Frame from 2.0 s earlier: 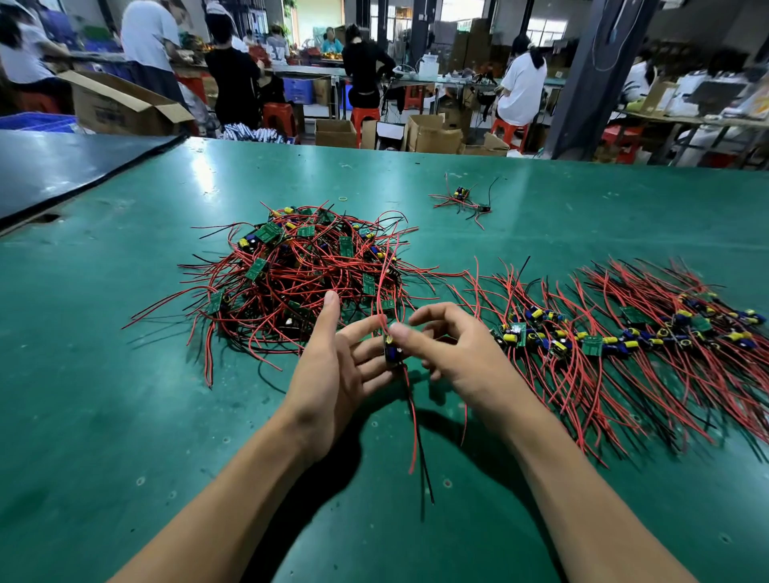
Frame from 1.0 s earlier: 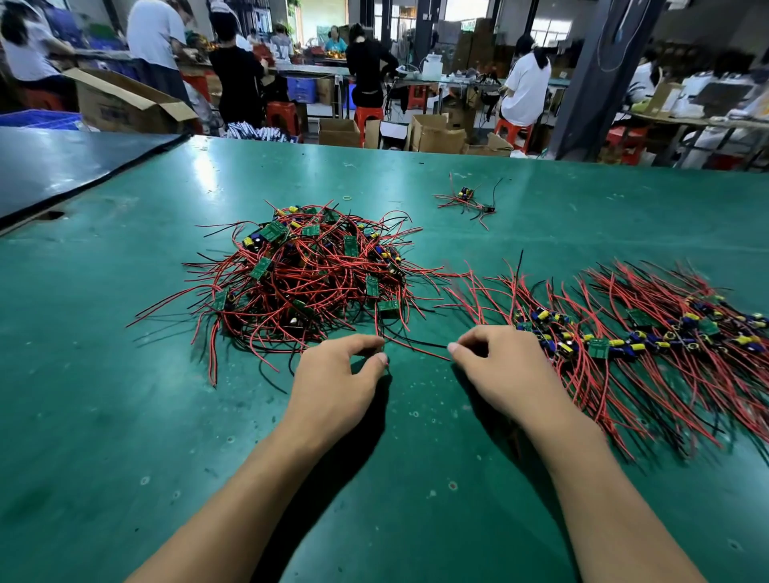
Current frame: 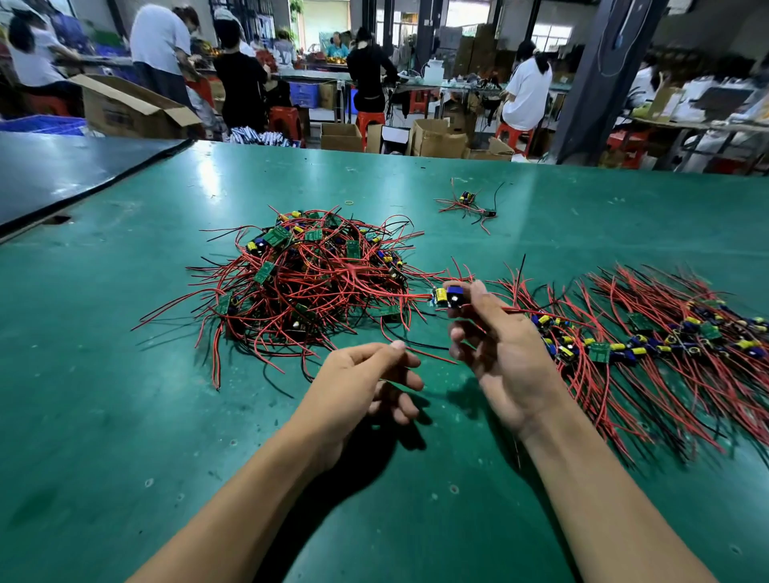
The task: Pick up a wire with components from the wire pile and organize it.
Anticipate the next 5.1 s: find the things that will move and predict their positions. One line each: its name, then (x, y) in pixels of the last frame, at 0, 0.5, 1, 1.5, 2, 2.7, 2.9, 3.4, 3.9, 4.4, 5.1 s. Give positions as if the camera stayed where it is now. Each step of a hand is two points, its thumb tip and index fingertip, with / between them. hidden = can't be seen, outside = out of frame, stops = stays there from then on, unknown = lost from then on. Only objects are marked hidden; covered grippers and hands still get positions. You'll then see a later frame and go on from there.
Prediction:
small circuit board with red and black wires: (448, 297) (424, 364) (417, 371) (415, 369) (412, 381) (396, 397) (400, 405) (400, 406) (393, 402) (398, 412) (395, 412)
left hand: (403, 344)/(417, 366) (420, 348)/(432, 354) (415, 355)/(413, 357) (410, 355)/(412, 357) (404, 363)/(420, 363) (417, 371)/(425, 386) (427, 378)/(432, 395) (419, 364)/(427, 383) (419, 364)/(426, 384) (428, 371)/(432, 393) (428, 372)/(432, 395)
right hand: (471, 289)/(443, 295) (415, 321)/(401, 333) (425, 334)/(420, 330) (413, 342)/(411, 343) (410, 343)/(398, 343) (405, 336)/(397, 357) (432, 316)/(421, 341) (407, 318)/(401, 351) (426, 319)/(412, 348) (473, 294)/(424, 323) (476, 301)/(433, 321)

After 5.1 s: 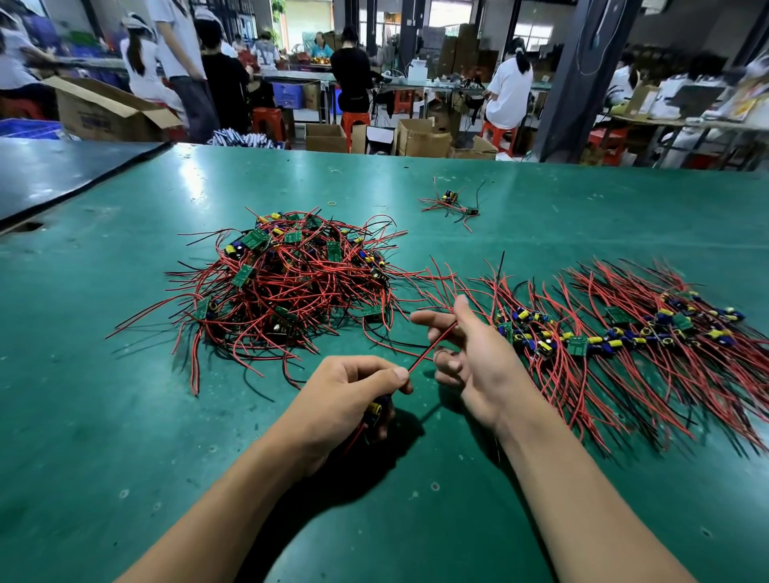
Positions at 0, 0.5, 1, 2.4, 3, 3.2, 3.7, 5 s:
small circuit board with red and black wires: (376, 411) (377, 399) (354, 333) (400, 382) (390, 400) (388, 407) (384, 400) (378, 403)
left hand: (407, 370)/(411, 393) (398, 357)/(404, 377) (339, 303)/(344, 317) (409, 364)/(414, 369) (396, 381)/(409, 390) (405, 384)/(415, 393) (400, 365)/(413, 380) (399, 365)/(406, 386)
right hand: (455, 298)/(412, 319) (455, 282)/(399, 306) (355, 354)/(375, 363) (391, 321)/(371, 347) (383, 340)/(372, 373) (401, 322)/(387, 357) (387, 325)/(369, 353) (434, 299)/(407, 313)

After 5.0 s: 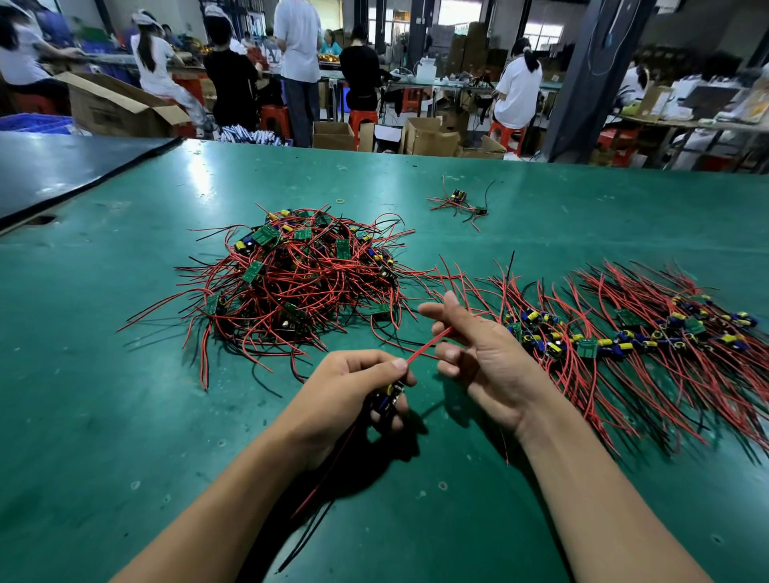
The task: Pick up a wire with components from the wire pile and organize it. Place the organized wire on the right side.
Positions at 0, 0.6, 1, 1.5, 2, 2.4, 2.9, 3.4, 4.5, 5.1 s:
small circuit board with red and black wires: (387, 402) (388, 412) (398, 413) (402, 363) (455, 319) (473, 324) (496, 330) stops
small circuit board with red and black wires: (381, 314) (381, 314) (381, 314) (381, 314) (381, 314) (381, 314) (383, 319) (386, 347) (396, 365) (416, 350)
left hand: (409, 364)/(416, 385) (423, 385)/(423, 408) (424, 381)/(426, 402) (361, 309)/(407, 340) (355, 309)/(401, 329) (354, 317)/(394, 347) (372, 352)/(375, 345) (387, 373)/(385, 332) (397, 369)/(383, 343) (405, 356)/(408, 339)
right hand: (444, 298)/(417, 312) (473, 283)/(454, 323) (468, 293)/(472, 333) (440, 292)/(429, 314) (448, 324)/(454, 300) (420, 344)/(423, 319) (419, 363)/(420, 372) (396, 401)/(409, 409) (418, 343)/(412, 334) (402, 311)/(385, 326)

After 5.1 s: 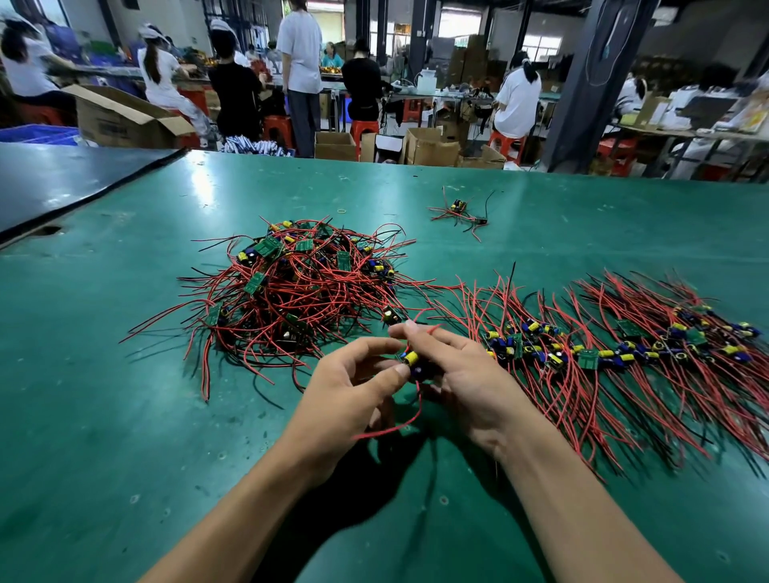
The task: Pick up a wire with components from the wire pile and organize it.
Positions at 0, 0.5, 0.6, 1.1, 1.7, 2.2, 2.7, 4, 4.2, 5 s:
small circuit board with red and black wires: (416, 363) (400, 371) (403, 371) (404, 384) (406, 400) hidden hidden (389, 419) (395, 428) (382, 414)
left hand: (405, 368)/(408, 351) (388, 353)/(399, 353) (394, 353)/(405, 357) (413, 381)/(421, 392) (409, 378)/(417, 405) (430, 397)/(444, 411) (409, 368)/(421, 392) (421, 384)/(426, 409) (428, 391)/(431, 419) (408, 370)/(419, 389)
right hand: (402, 323)/(385, 338) (397, 344)/(390, 346) (401, 340)/(395, 348) (400, 338)/(407, 370) (398, 343)/(391, 367) (448, 307)/(446, 355) (398, 338)/(380, 363) (421, 318)/(400, 354) (442, 309)/(419, 342) (458, 298)/(409, 336)

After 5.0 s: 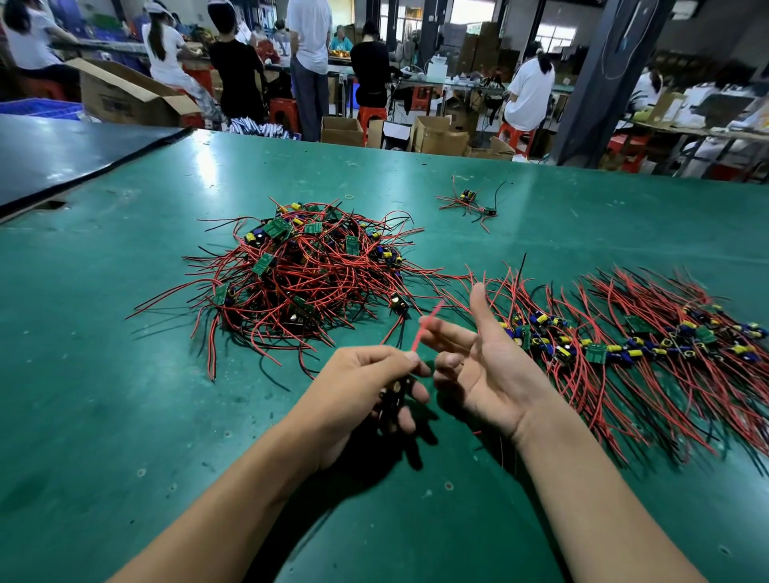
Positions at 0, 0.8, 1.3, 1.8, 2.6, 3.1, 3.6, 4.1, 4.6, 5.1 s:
small circuit board with red and black wires: (392, 397) (402, 337) (437, 330) (437, 365) (413, 415) (401, 403) (403, 417) (408, 397) (415, 355) (514, 323)
left hand: (417, 355)/(428, 375) (400, 326)/(401, 319) (411, 327)/(431, 351) (439, 365)/(440, 358) (436, 382)/(443, 397) (422, 362)/(433, 381) (440, 383)/(441, 407) (417, 341)/(432, 370) (366, 302)/(417, 325) (396, 361)/(396, 338)
right hand: (470, 285)/(418, 322) (378, 355)/(392, 372) (434, 310)/(450, 362) (424, 319)/(411, 331) (445, 304)/(426, 339) (424, 307)/(393, 338) (468, 296)/(431, 326) (487, 282)/(433, 316) (397, 367)/(400, 316) (480, 310)/(494, 289)

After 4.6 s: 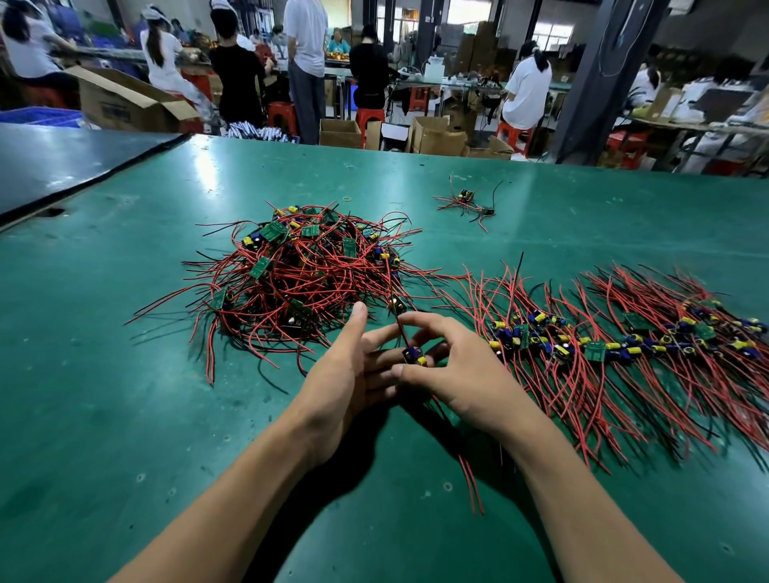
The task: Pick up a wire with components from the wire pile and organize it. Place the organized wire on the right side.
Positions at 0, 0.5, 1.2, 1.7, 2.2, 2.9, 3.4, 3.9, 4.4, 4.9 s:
small circuit board with red and black wires: (413, 357) (512, 323) hidden hidden hidden hidden hidden hidden hidden hidden
small circuit board with red and black wires: (396, 305) (396, 305) (396, 305) (400, 322) (400, 327) (477, 301) (422, 356) (419, 366) (413, 398) (411, 406)
left hand: (363, 305)/(415, 326) (394, 363)/(394, 340) (379, 347)/(386, 341) (390, 334)/(399, 326) (440, 362)/(449, 354) (391, 342)/(394, 323) (421, 360)/(409, 347) (412, 360)/(425, 358) (428, 374)/(437, 382) (428, 375)/(441, 388)
right hand: (396, 369)/(398, 318) (478, 311)/(491, 290) (436, 338)/(444, 355) (440, 339)/(446, 325) (425, 356)/(410, 325) (471, 289)/(476, 307) (411, 337)/(414, 355) (429, 307)/(413, 335) (405, 321)/(404, 355) (397, 347)/(372, 354)

